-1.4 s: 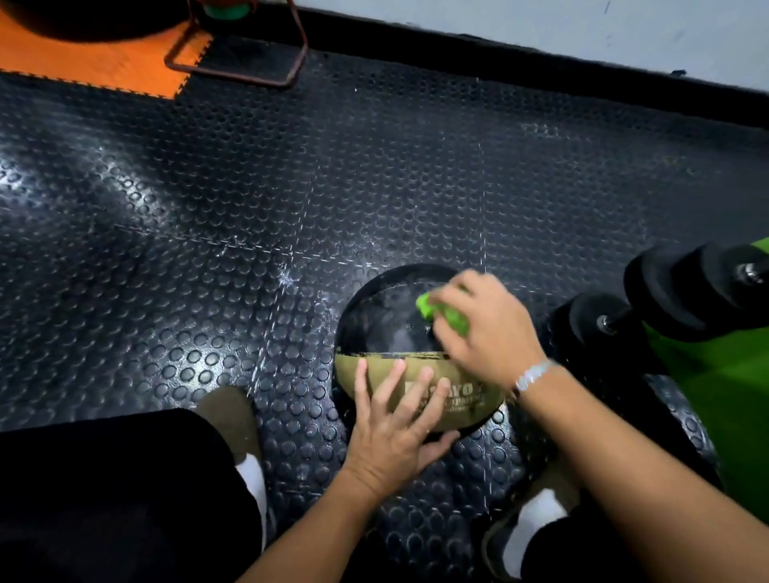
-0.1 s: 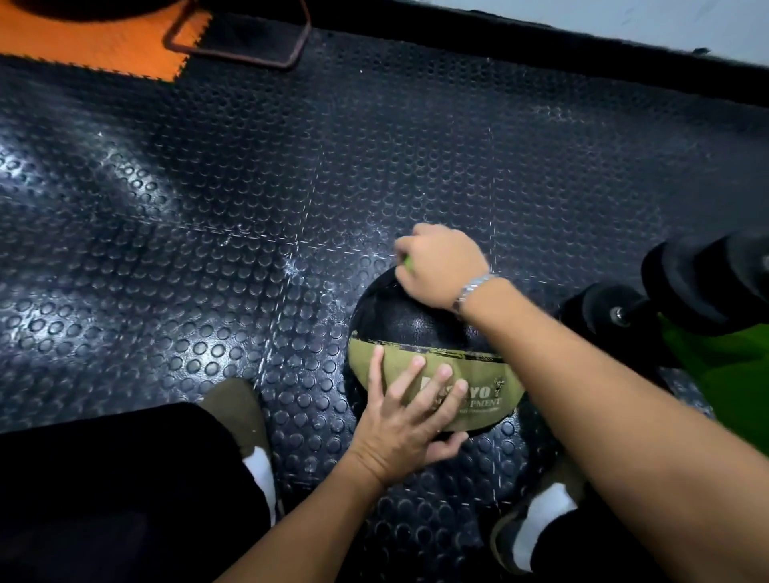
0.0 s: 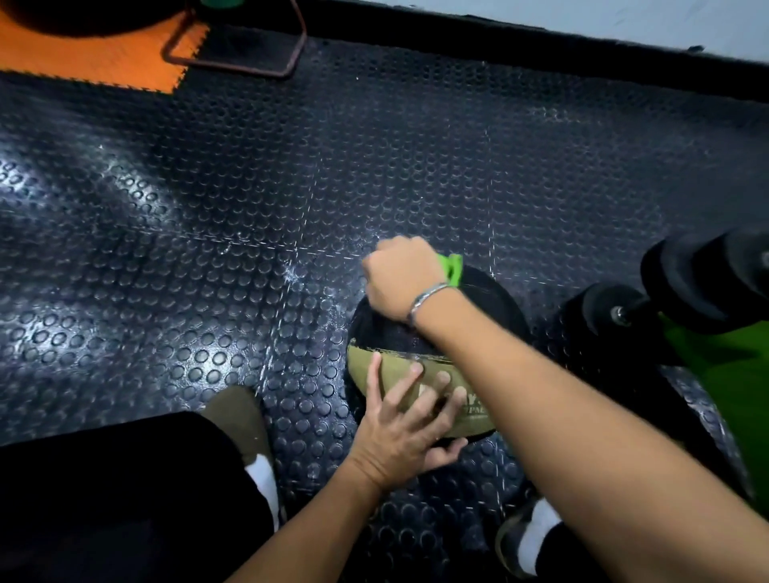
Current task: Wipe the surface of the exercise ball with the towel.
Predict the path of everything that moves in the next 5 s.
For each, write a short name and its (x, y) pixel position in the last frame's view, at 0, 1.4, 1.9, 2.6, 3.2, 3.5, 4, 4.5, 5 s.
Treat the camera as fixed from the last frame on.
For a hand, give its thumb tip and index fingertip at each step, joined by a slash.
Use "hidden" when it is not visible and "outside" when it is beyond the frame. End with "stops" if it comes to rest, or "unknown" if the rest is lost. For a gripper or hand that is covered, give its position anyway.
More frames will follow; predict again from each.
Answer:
black and olive exercise ball: (439, 352) (440, 368) (441, 372) (439, 389) (455, 428) (447, 454) (437, 459) (431, 433) (437, 438)
bright green towel: (442, 269) (434, 335) (441, 326) (435, 304) (521, 395) (519, 463) (508, 478) (510, 440) (510, 406)
left hand: (466, 428)/(454, 381) (454, 434)/(465, 396) (456, 447)/(477, 408) (446, 483)/(468, 445) (465, 435)/(470, 406) (459, 460)/(465, 413) (432, 476)/(449, 438) (445, 453)/(433, 408) (451, 468)/(443, 421)
right hand: (365, 285)/(371, 281) (400, 313)/(411, 292) (390, 351)/(395, 321) (399, 287)/(428, 298) (505, 365)/(502, 361) (509, 436)/(514, 419) (518, 457)/(516, 438) (530, 403)/(520, 408) (513, 374)/(502, 380)

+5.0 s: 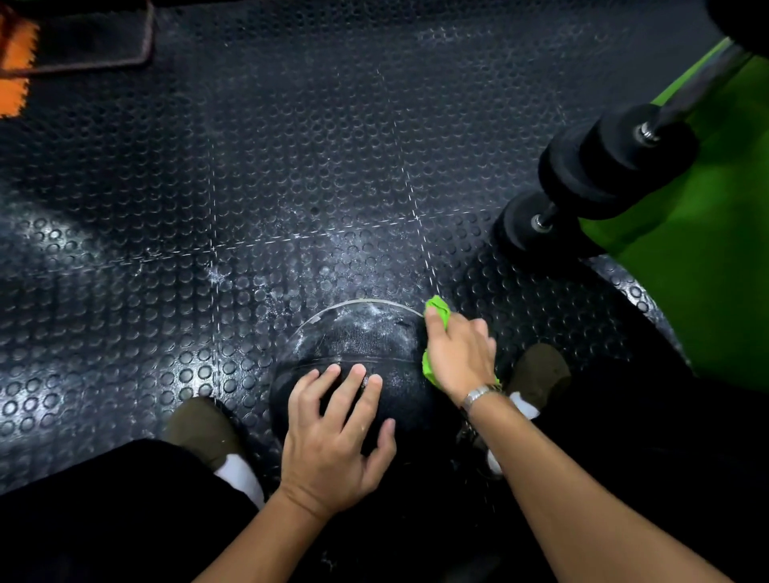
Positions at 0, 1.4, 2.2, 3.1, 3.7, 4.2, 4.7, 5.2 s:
bright green towel: (436, 340) (418, 344) (399, 338) (383, 335) (370, 307) (337, 335) (336, 331) (391, 338)
left hand: (385, 413)/(369, 374) (389, 425)/(379, 379) (399, 421)/(388, 376) (388, 417)/(384, 379) (410, 424)/(408, 387) (400, 440)/(399, 400) (383, 414)/(383, 376) (371, 420)/(369, 379)
right hand: (428, 311)/(428, 318) (402, 308)/(406, 313) (367, 314)/(366, 306) (362, 338)/(348, 327) (313, 315)/(330, 315) (305, 355)/(320, 353) (285, 337)/(313, 346) (365, 347)/(356, 327)

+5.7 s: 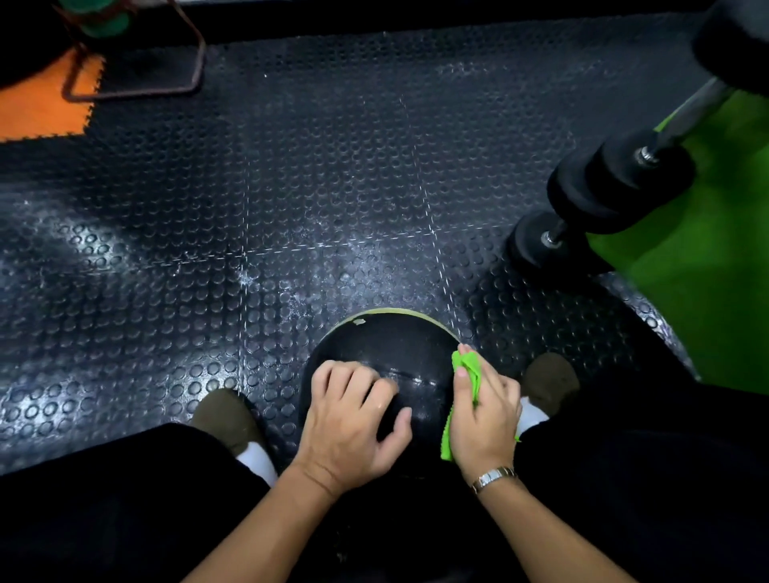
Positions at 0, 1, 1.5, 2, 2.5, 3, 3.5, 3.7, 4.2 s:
black and olive exercise ball: (393, 403) (382, 406) (388, 406) (386, 405) (384, 406) (384, 407) (380, 398) (388, 382) (374, 335)
bright green towel: (464, 397) (408, 326) (384, 322) (395, 327) (379, 322) (342, 337) (424, 317) (452, 332) (432, 279)
left hand: (404, 408)/(393, 383) (411, 435)/(409, 387) (413, 433)/(412, 390) (408, 397)/(410, 374) (414, 409)/(415, 380) (408, 405)/(410, 381) (387, 365)/(390, 348) (379, 332)/(380, 324) (375, 269)/(374, 264)
right hand: (463, 371)/(457, 344) (388, 312)/(398, 329) (370, 315)/(380, 326) (371, 309)/(380, 327) (353, 321)/(362, 331) (326, 335)/(341, 340) (398, 307)/(401, 322) (432, 310)/(427, 320) (420, 269)/(413, 260)

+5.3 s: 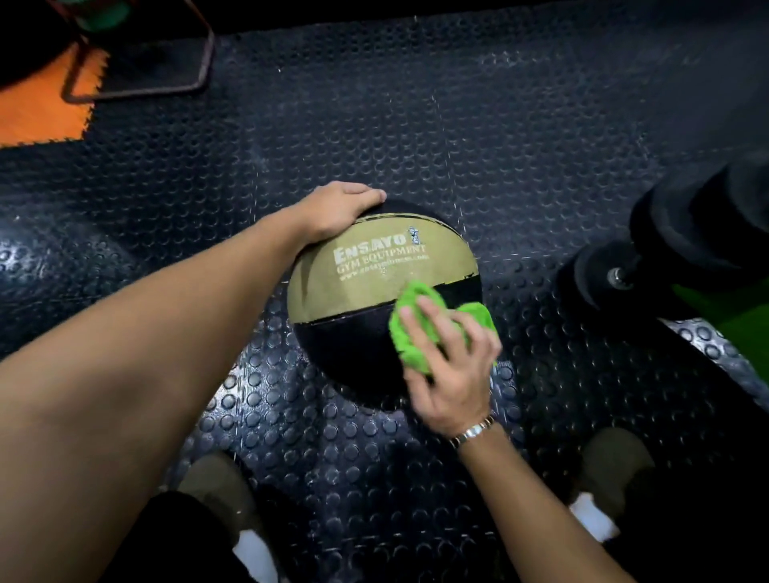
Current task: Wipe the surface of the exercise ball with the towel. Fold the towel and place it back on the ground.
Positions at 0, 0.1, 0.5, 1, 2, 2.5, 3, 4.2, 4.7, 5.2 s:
bright green towel: (435, 327) (450, 293) (385, 302) (419, 342) (514, 296) (480, 305) (488, 341) (473, 320) (470, 330) (488, 330)
left hand: (388, 195)/(390, 201) (392, 192)/(394, 199) (399, 190)/(396, 205) (404, 193)/(401, 201) (395, 189)/(376, 203) (478, 229)/(423, 238) (528, 311)/(486, 310) (420, 256)/(474, 276) (425, 366)/(450, 343) (335, 310)/(373, 321)
right hand: (409, 332)/(412, 288) (425, 296)/(435, 259) (326, 327)/(320, 287) (383, 370)/(362, 352) (547, 248)/(506, 249) (520, 229)/(435, 227) (484, 301)/(462, 281) (519, 297)/(543, 271) (546, 343)/(565, 265) (592, 300)/(609, 265)

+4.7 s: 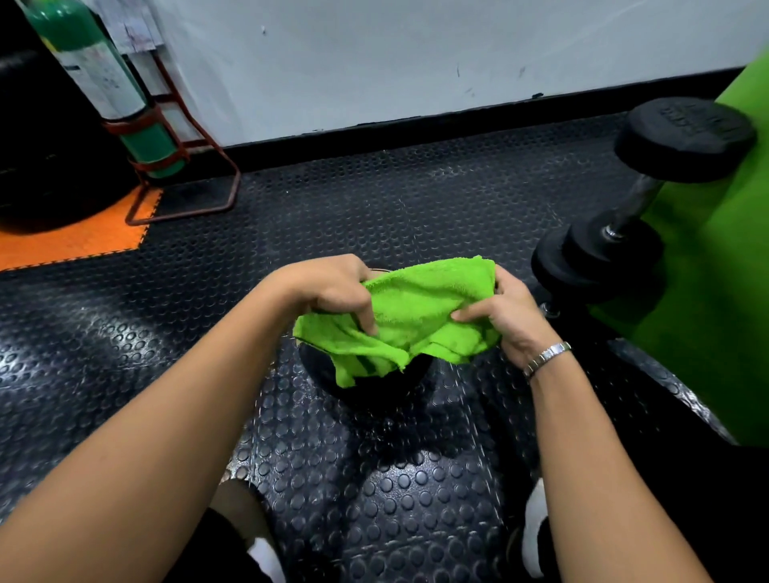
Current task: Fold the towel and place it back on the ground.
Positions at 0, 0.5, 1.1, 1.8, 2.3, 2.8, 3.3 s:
bright green towel: (402, 315) (417, 319) (424, 294) (469, 298) (470, 305) (499, 347) (486, 326)
left hand: (376, 334)/(388, 318) (326, 313)/(348, 320) (387, 279)/(388, 267) (455, 295)/(459, 304) (419, 303)/(437, 291) (470, 362)/(466, 338) (484, 347)/(481, 342)
right hand: (451, 323)/(455, 277) (477, 297)/(479, 275) (453, 279)/(451, 259) (482, 280)/(457, 275) (501, 307)/(498, 284) (517, 328)/(504, 305) (482, 296)/(467, 290)

